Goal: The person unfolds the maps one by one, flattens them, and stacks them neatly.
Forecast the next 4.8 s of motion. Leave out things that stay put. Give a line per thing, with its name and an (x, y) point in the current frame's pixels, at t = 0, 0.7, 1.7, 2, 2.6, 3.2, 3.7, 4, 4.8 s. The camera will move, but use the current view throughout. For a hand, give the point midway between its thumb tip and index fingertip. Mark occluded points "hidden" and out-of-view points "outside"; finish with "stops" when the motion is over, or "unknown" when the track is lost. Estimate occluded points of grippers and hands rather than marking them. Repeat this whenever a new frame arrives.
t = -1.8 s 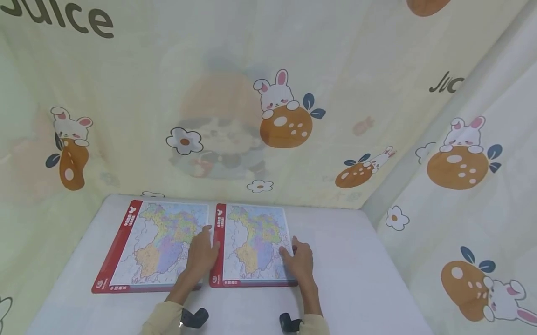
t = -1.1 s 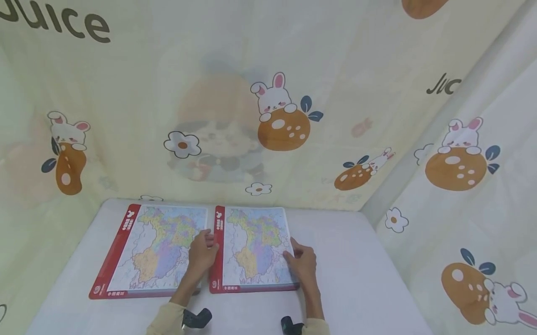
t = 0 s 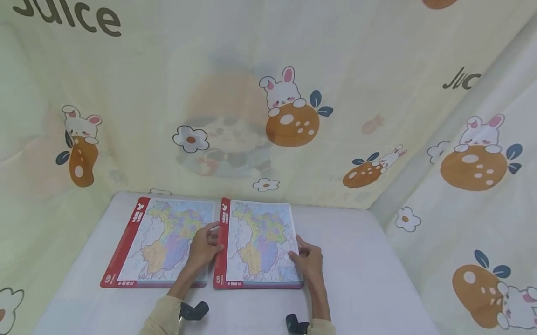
red-edged folding map: (258, 243) (257, 241) (256, 236) stops
left hand: (231, 231) (230, 231) (216, 225) (212, 225) (197, 223) (187, 224) (181, 222) (179, 221) (172, 224)
right hand: (301, 242) (301, 240) (313, 235) (318, 235) (328, 236) (337, 239) (345, 241) (348, 241) (356, 243)

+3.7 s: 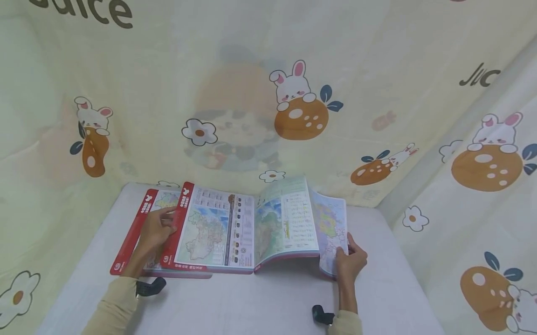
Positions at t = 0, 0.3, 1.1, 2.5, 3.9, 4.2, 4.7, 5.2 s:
red-edged folding map: (139, 230) (139, 230) (139, 230) (139, 230) (139, 230) (139, 230) (146, 231) (142, 241)
left hand: (188, 215) (186, 214) (179, 217) (174, 216) (162, 209) (164, 212) (165, 214) (165, 219)
right hand: (351, 239) (355, 239) (362, 242) (372, 245) (305, 223) (253, 242) (243, 247) (244, 247)

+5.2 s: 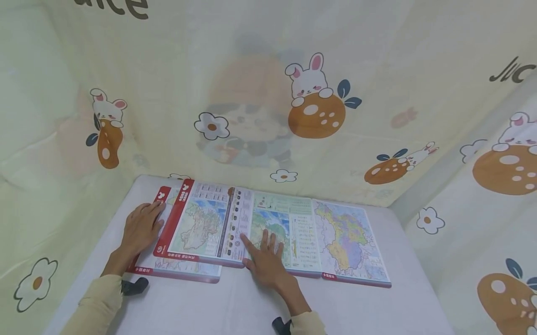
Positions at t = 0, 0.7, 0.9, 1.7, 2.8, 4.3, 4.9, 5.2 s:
red-edged folding map: (156, 242) (160, 265) (160, 265) (160, 255) (157, 251) (153, 255) (143, 266) (136, 271)
left hand: (176, 212) (175, 220) (175, 219) (155, 230) (152, 233) (146, 238) (140, 240) (139, 240)

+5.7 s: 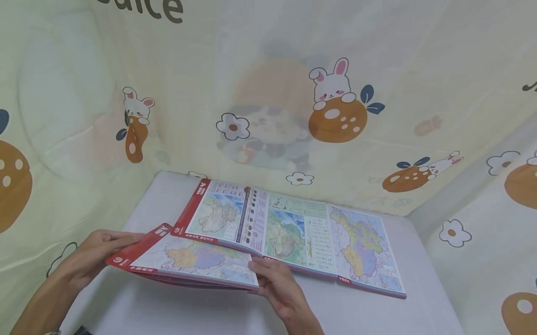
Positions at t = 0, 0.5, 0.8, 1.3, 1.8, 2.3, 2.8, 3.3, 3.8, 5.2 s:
red-edged folding map: (189, 258) (187, 267) (196, 266) (233, 243) (252, 236) (259, 228) (262, 224) stops
left hand: (157, 236) (148, 242) (154, 240) (200, 225) (223, 226) (233, 222) (236, 220) stops
right hand: (258, 258) (261, 266) (271, 264) (292, 242) (302, 243) (304, 241) (306, 238) (309, 238) stops

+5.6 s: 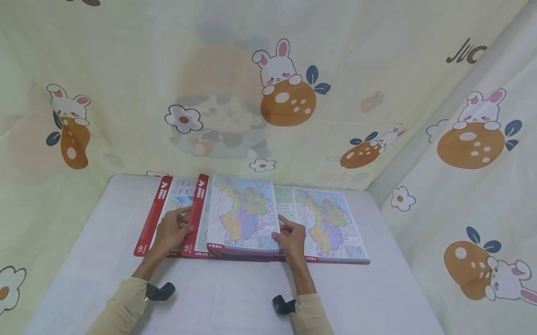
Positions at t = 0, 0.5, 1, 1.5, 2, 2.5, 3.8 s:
red-edged folding map: (237, 214) (240, 214) (248, 214) (252, 215) (250, 215) (250, 216) (250, 221)
left hand: (203, 215) (198, 214) (192, 213) (182, 214) (175, 215) (171, 215) (162, 218)
right hand: (285, 223) (300, 223) (323, 226) (345, 232) (353, 235) (359, 235) (368, 233)

